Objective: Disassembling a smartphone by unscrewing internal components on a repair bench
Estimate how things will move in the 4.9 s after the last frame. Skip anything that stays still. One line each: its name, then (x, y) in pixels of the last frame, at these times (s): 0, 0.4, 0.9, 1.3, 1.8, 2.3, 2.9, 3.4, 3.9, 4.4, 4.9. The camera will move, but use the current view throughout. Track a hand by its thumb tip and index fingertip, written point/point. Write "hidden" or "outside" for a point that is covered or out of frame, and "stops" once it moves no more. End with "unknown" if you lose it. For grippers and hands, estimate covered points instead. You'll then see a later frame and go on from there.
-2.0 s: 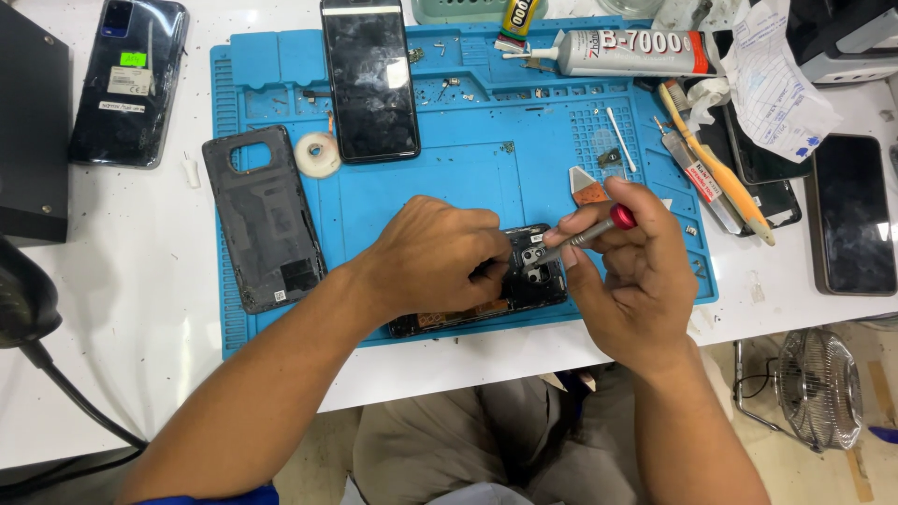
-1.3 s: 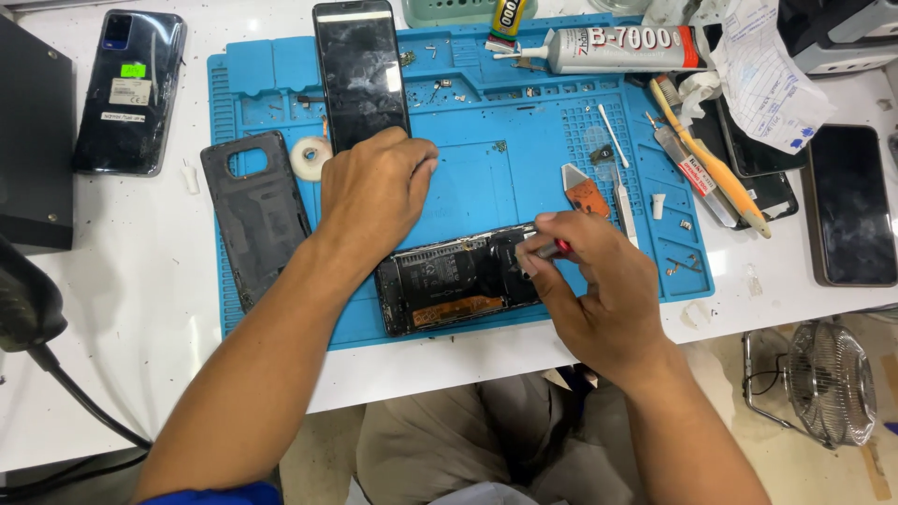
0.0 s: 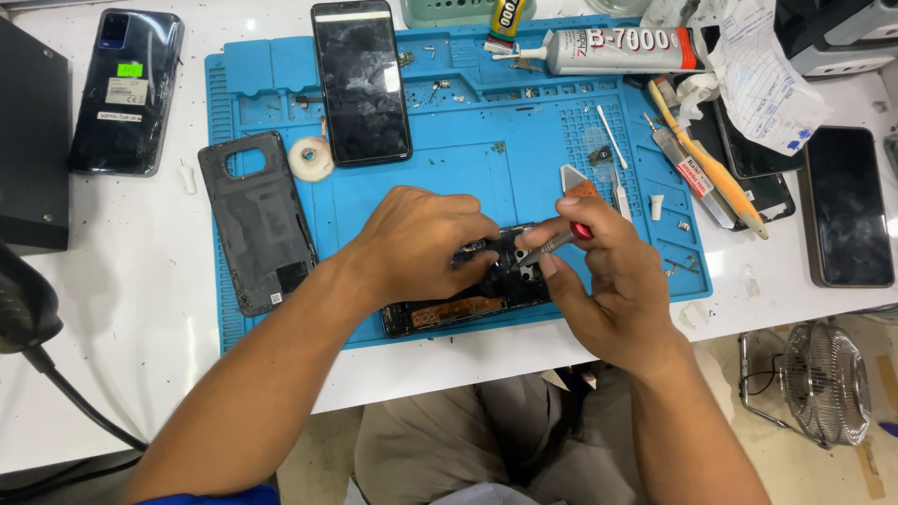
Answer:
silver precision screwdriver with red cap: (553, 244) (551, 244) (552, 245) (551, 242) (559, 238) (558, 239) (603, 235) (603, 235) (582, 254) (589, 250) (590, 246)
left hand: (490, 256)/(490, 245) (488, 269)/(482, 267) (487, 272)/(496, 265) (489, 274)/(489, 270) (491, 270)/(493, 268) (489, 273)/(483, 275) (502, 266)/(484, 269) (495, 249)/(502, 238) (432, 165)/(436, 159) (436, 161)/(442, 156) (428, 172)/(447, 157)
right hand: (548, 259)/(561, 210) (549, 261)/(569, 208) (542, 255)/(572, 214) (546, 259)/(571, 198) (552, 248)/(577, 199) (554, 251)/(583, 197) (596, 247)/(624, 184) (592, 247)/(620, 190) (562, 254)/(581, 233) (584, 260)/(590, 220) (571, 260)/(593, 215)

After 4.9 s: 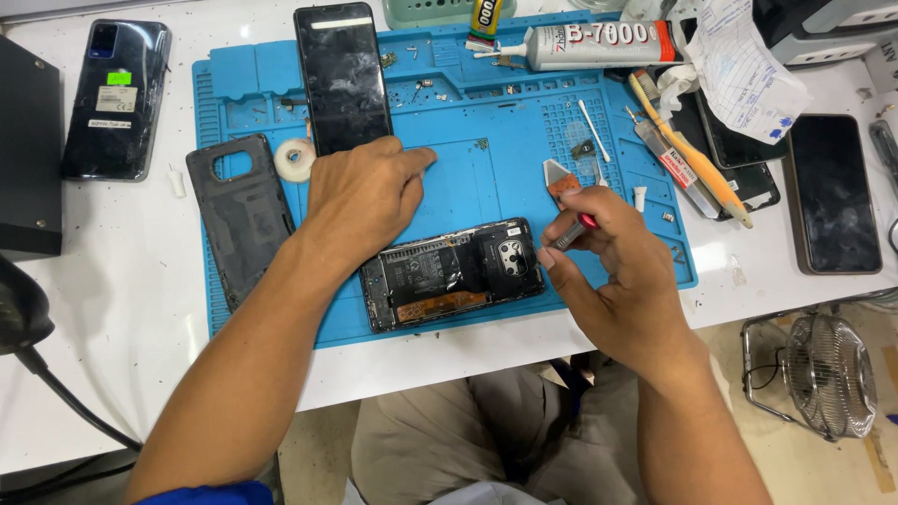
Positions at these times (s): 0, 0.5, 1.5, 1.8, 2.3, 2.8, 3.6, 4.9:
silver precision screwdriver with red cap: (567, 237) (572, 234) (578, 233) (574, 233) (577, 234) (577, 233) (576, 232) (585, 231)
left hand: (412, 170)/(432, 155) (452, 212)/(461, 191) (484, 258)/(474, 253) (484, 256)/(472, 253) (484, 258)/(475, 253) (485, 257)/(473, 253) (483, 257)/(475, 252) (486, 256)/(467, 259)
right hand: (550, 252)/(567, 206) (551, 248)/(576, 196) (568, 240)/(590, 194) (556, 245)/(587, 192) (563, 240)/(592, 192) (565, 242)/(593, 192) (558, 242)/(588, 190) (576, 241)/(612, 182)

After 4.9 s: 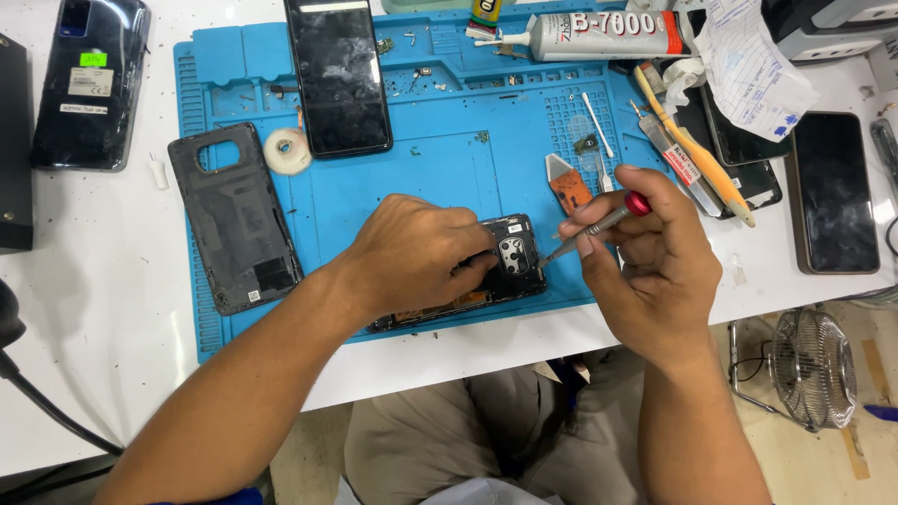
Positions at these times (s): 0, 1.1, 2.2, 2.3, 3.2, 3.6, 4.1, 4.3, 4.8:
silver precision screwdriver with red cap: (593, 230) (577, 210) (601, 207) (605, 211) (594, 238) (580, 262) (588, 257) stops
left hand: (488, 254)/(468, 257) (489, 255)/(467, 260) (420, 156)/(423, 152) (416, 157)/(417, 153) (484, 248)/(472, 232) stops
right hand: (583, 241)/(624, 180) (576, 203)/(617, 138) (595, 211)/(658, 149) (601, 211)/(664, 151) (589, 248)/(620, 180) (556, 276)/(584, 233) (576, 260)/(594, 231) (591, 269)/(591, 234) (585, 256)/(593, 224)

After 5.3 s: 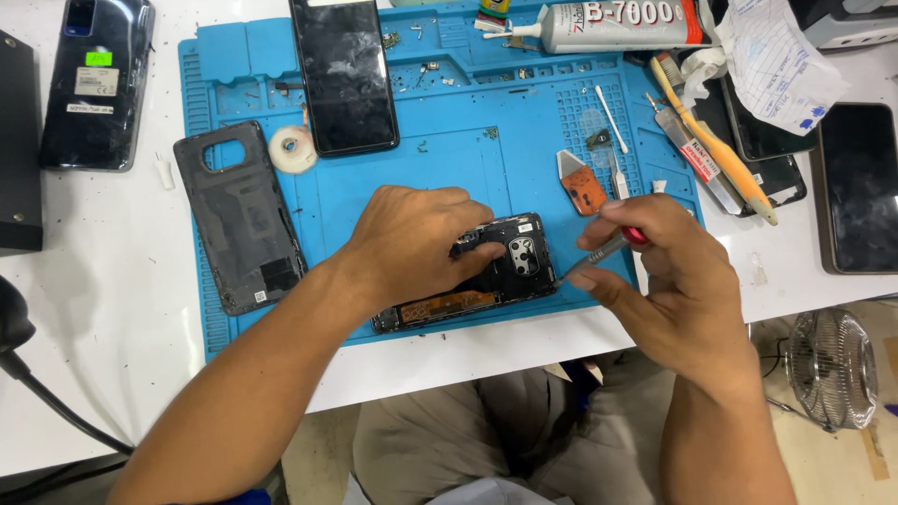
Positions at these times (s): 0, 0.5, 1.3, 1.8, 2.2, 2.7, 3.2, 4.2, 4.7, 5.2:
silver precision screwdriver with red cap: (599, 254) (601, 256) (604, 252) (603, 249) (616, 239) (596, 223) (590, 230) (599, 222) (605, 228) (585, 241)
left hand: (493, 246)/(479, 234) (493, 246)/(481, 234) (493, 247)/(479, 233) (493, 246)/(478, 234) (493, 246)/(478, 234) (493, 247)/(476, 236) (494, 247)/(475, 238) (493, 230)/(491, 249) (418, 150)/(410, 169) (460, 188)/(447, 199)
right hand: (578, 276)/(608, 213) (598, 264)/(608, 214) (601, 265)/(619, 205) (603, 259)/(624, 192) (615, 246)/(653, 166) (589, 220)/(632, 150) (579, 219)/(620, 156) (590, 209)/(667, 165) (592, 218)/(668, 161) (569, 242)/(620, 176)

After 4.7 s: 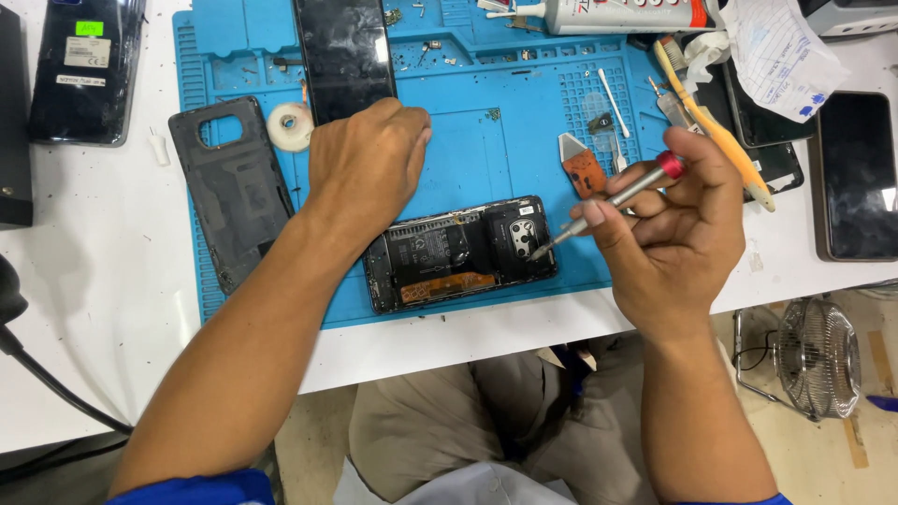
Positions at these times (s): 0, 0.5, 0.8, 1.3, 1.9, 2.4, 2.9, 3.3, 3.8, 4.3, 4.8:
silver precision screwdriver with red cap: (606, 209) (585, 222) (587, 224) (572, 249) (571, 253) (577, 243) (578, 239) (576, 242) stops
left hand: (418, 130)/(409, 149) (460, 169)/(447, 181) (472, 182)/(460, 189) (482, 198)/(467, 195) (484, 202)/(467, 201) (487, 208)/(474, 202) (487, 209)/(475, 203) (488, 211)/(475, 207) (494, 218)/(478, 220) stops
right hand: (593, 199)/(671, 141) (569, 224)/(623, 156) (573, 228)/(624, 159) (538, 256)/(591, 218) (554, 268)/(581, 218) (554, 248)/(597, 200) (558, 246)/(593, 200) (553, 249)/(589, 202) (564, 246)/(595, 211) (576, 247)/(596, 214) (576, 247)/(595, 210)

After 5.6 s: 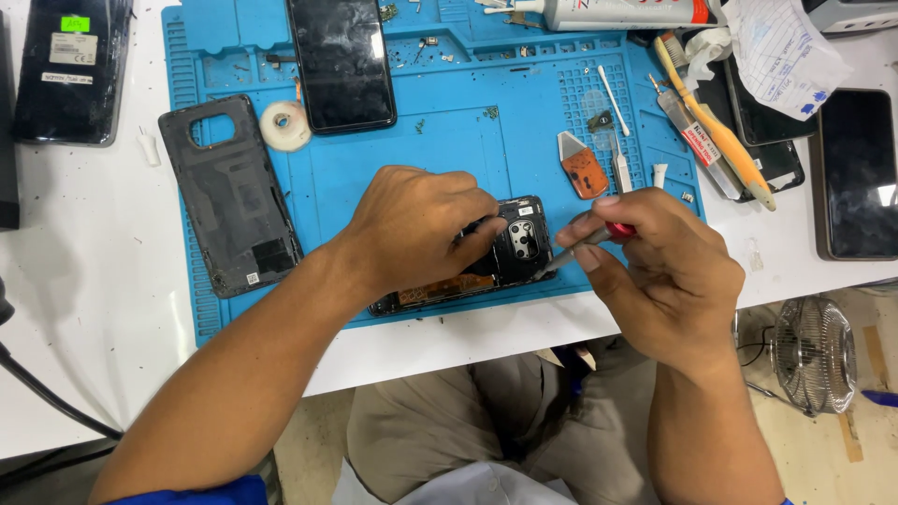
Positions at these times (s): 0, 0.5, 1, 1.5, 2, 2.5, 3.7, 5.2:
silver precision screwdriver with red cap: (582, 245) (583, 240) (607, 217) (576, 219) (554, 244) (533, 269) (543, 253) (541, 247)
left hand: (499, 219)/(481, 224) (500, 220)/(483, 224) (517, 263)/(493, 261) (479, 214)/(481, 226) (426, 138)/(428, 146) (414, 120)/(415, 125) (492, 215)/(465, 224) (497, 227)/(460, 235)
right hand: (582, 248)/(605, 208) (580, 249)/(614, 187) (611, 217)/(667, 143) (583, 226)/(628, 153) (557, 250)/(588, 199) (518, 265)/(535, 249) (547, 261)/(560, 208) (545, 266)/(563, 205)

